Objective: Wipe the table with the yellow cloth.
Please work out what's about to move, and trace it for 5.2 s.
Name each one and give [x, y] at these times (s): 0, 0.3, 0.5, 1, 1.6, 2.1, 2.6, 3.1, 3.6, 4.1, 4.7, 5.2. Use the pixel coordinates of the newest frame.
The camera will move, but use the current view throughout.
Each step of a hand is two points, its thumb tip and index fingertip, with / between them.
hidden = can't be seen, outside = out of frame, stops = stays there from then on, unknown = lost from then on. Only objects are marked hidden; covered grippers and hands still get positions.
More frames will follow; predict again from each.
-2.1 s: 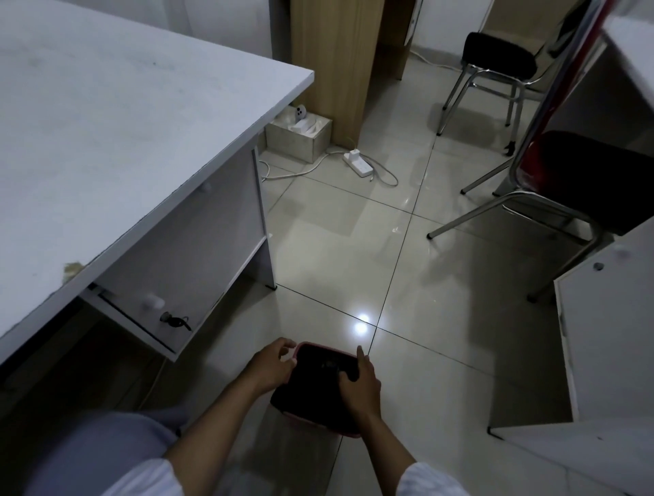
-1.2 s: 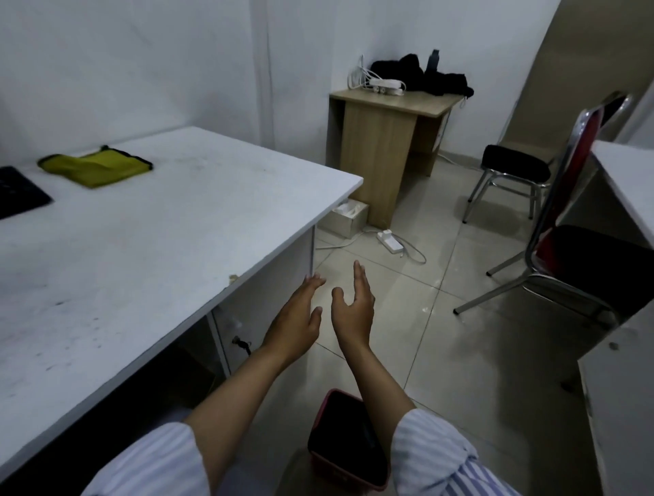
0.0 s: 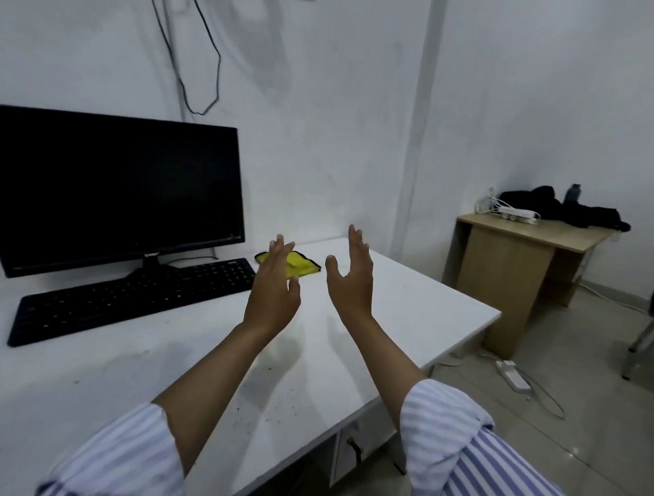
yellow cloth with black trim: [293, 265] [293, 265] [293, 265] [293, 265] [293, 265] [286, 262] [284, 259] [275, 274] [263, 308] [241, 326] [242, 379] [234, 359]
left hand: [290, 275]/[289, 241] [237, 262]/[225, 228] [214, 262]/[198, 228] [225, 291]/[209, 258] [281, 299]/[271, 282] [293, 288]/[278, 273] [291, 288]/[276, 273] [279, 295]/[264, 279] [242, 297]/[249, 286] [231, 317]/[241, 314] [163, 368]/[171, 364] [143, 378]/[155, 357]
right hand: [331, 257]/[351, 226] [278, 251]/[294, 217] [253, 254]/[267, 219] [241, 276]/[252, 250] [284, 280]/[286, 268] [296, 271]/[288, 268] [298, 267]/[291, 266] [289, 265]/[282, 265] [261, 298]/[254, 288] [257, 314]/[243, 303] [231, 382]/[226, 369] [212, 357]/[211, 333]

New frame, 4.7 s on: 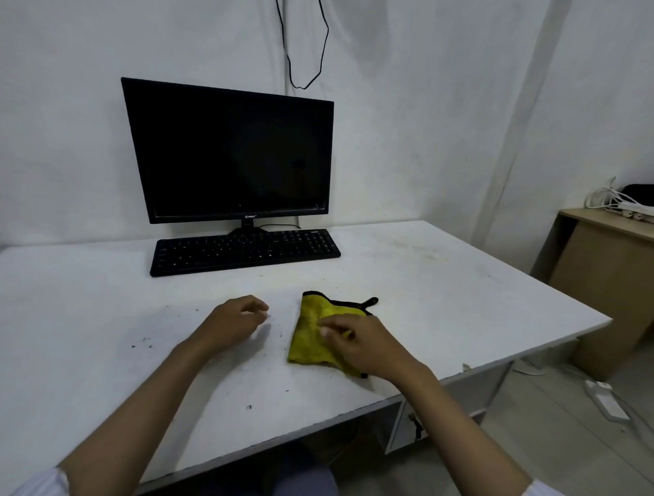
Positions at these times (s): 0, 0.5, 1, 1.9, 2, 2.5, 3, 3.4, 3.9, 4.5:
yellow cloth with black trim: [329, 332] [318, 317] [315, 339] [289, 341] [277, 325] [268, 361] [254, 321] [240, 365] [222, 336] [190, 330]
left hand: [265, 311]/[270, 309] [249, 316]/[256, 302] [244, 317]/[253, 304] [215, 314]/[223, 307] [215, 313]/[223, 307] [198, 323]/[208, 311] [186, 321]/[196, 308] [168, 321]/[178, 311] [148, 318]/[147, 297] [127, 326]/[136, 304]
right hand: [322, 332]/[316, 321] [301, 311]/[300, 291] [299, 341]/[292, 316] [265, 340]/[255, 326] [255, 325]/[247, 313] [244, 364]/[233, 350] [230, 324]/[224, 313] [213, 369]/[201, 356] [194, 345]/[187, 331] [160, 335]/[156, 325]

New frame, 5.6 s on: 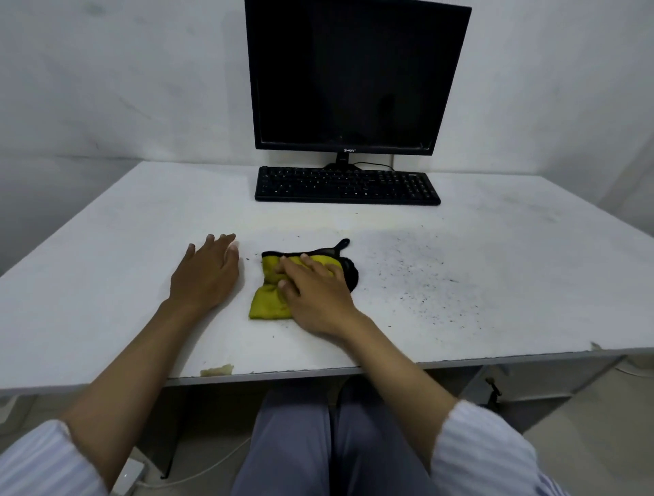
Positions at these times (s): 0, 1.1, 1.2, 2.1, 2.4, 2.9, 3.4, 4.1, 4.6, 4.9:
yellow cloth with black trim: [300, 284] [336, 287] [349, 265] [395, 254] [399, 266] [411, 263] [422, 286] [436, 261] [417, 271] [413, 254]
left hand: [230, 248]/[231, 234] [268, 253]/[267, 240] [267, 253]/[267, 240] [305, 261]/[304, 239] [312, 258]/[311, 239] [340, 270]/[340, 246] [361, 264]/[356, 243] [365, 263]/[356, 245] [354, 266]/[348, 243] [336, 264]/[330, 241]
right hand: [283, 278]/[274, 269] [326, 274]/[316, 268] [340, 256]/[331, 253] [386, 246]/[380, 244] [392, 263]/[384, 256] [403, 255]/[396, 251] [415, 283]/[407, 276] [427, 258]/[418, 251] [408, 264]/[399, 252] [398, 253]/[393, 247]

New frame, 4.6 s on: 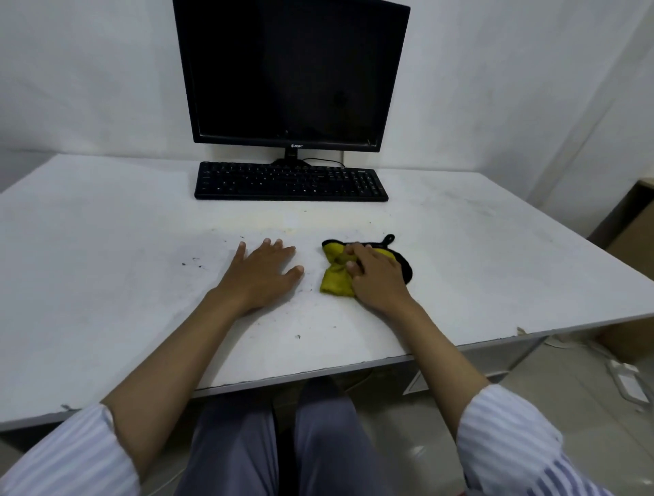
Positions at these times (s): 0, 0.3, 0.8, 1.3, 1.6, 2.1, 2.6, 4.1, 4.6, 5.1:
yellow cloth with black trim: [363, 269] [359, 251] [311, 277] [292, 281] [269, 280] [246, 289] [215, 256] [255, 277] [289, 275] [324, 248]
left hand: [299, 267]/[293, 243] [280, 266]/[274, 241] [267, 267]/[267, 243] [222, 261]/[226, 241] [210, 262]/[220, 241] [175, 258]/[190, 236] [166, 248]/[175, 224] [207, 257]/[211, 238] [228, 263]/[229, 238] [265, 267]/[266, 243]
right hand: [354, 262]/[345, 250] [344, 251]/[340, 245] [299, 273]/[290, 258] [277, 279]/[268, 269] [255, 274]/[245, 263] [228, 290]/[218, 278] [200, 258]/[192, 247] [249, 268]/[245, 247] [283, 275]/[276, 263] [321, 244]/[318, 238]

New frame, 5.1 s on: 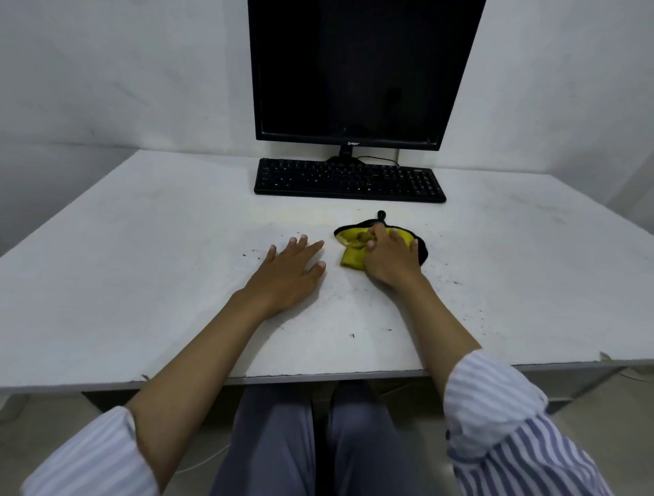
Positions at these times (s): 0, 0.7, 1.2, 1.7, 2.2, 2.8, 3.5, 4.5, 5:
yellow cloth with black trim: [379, 248] [410, 274] [430, 263] [443, 283] [442, 272] [443, 272] [440, 263] [487, 188] [511, 170]
left hand: [322, 263]/[323, 239] [346, 264]/[347, 241] [357, 266]/[357, 245] [374, 254]/[374, 239] [401, 241]/[381, 262] [414, 239]/[406, 246] [418, 211]/[415, 223] [473, 130]/[475, 142] [505, 122]/[502, 130]
right hand: [377, 244]/[373, 237] [408, 270]/[406, 249] [430, 269]/[420, 261] [441, 279]/[435, 256] [481, 252]/[475, 249] [472, 258]/[475, 266] [444, 236]/[449, 241] [511, 173]/[501, 165] [538, 153]/[531, 147]

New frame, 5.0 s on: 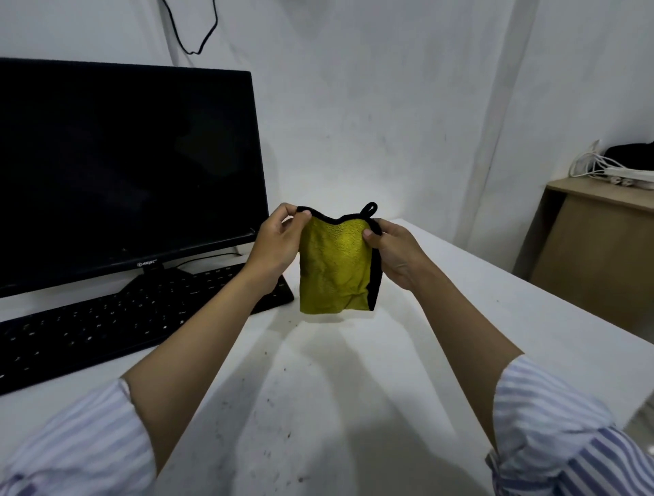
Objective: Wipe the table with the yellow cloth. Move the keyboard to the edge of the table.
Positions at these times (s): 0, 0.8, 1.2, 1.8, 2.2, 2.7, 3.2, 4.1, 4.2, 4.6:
yellow cloth with black trim: [337, 263] [346, 252] [335, 259] [333, 257] [332, 257] [339, 257] stops
left hand: [309, 211]/[307, 224] [310, 228]/[309, 230] [328, 260]/[335, 263] [322, 264]/[324, 265] [300, 281]/[303, 288] [272, 313]/[275, 294] [188, 344]/[196, 315] [24, 361]/[19, 333] [22, 356]/[14, 332] outside
right hand: [363, 231]/[354, 225] [357, 221]/[350, 213] [355, 249]/[350, 250] [359, 251]/[359, 251] [348, 271]/[347, 256] [300, 290]/[304, 271] [223, 315]/[230, 292] [195, 303]/[218, 271] [216, 294]/[237, 267] [263, 273]/[277, 260]

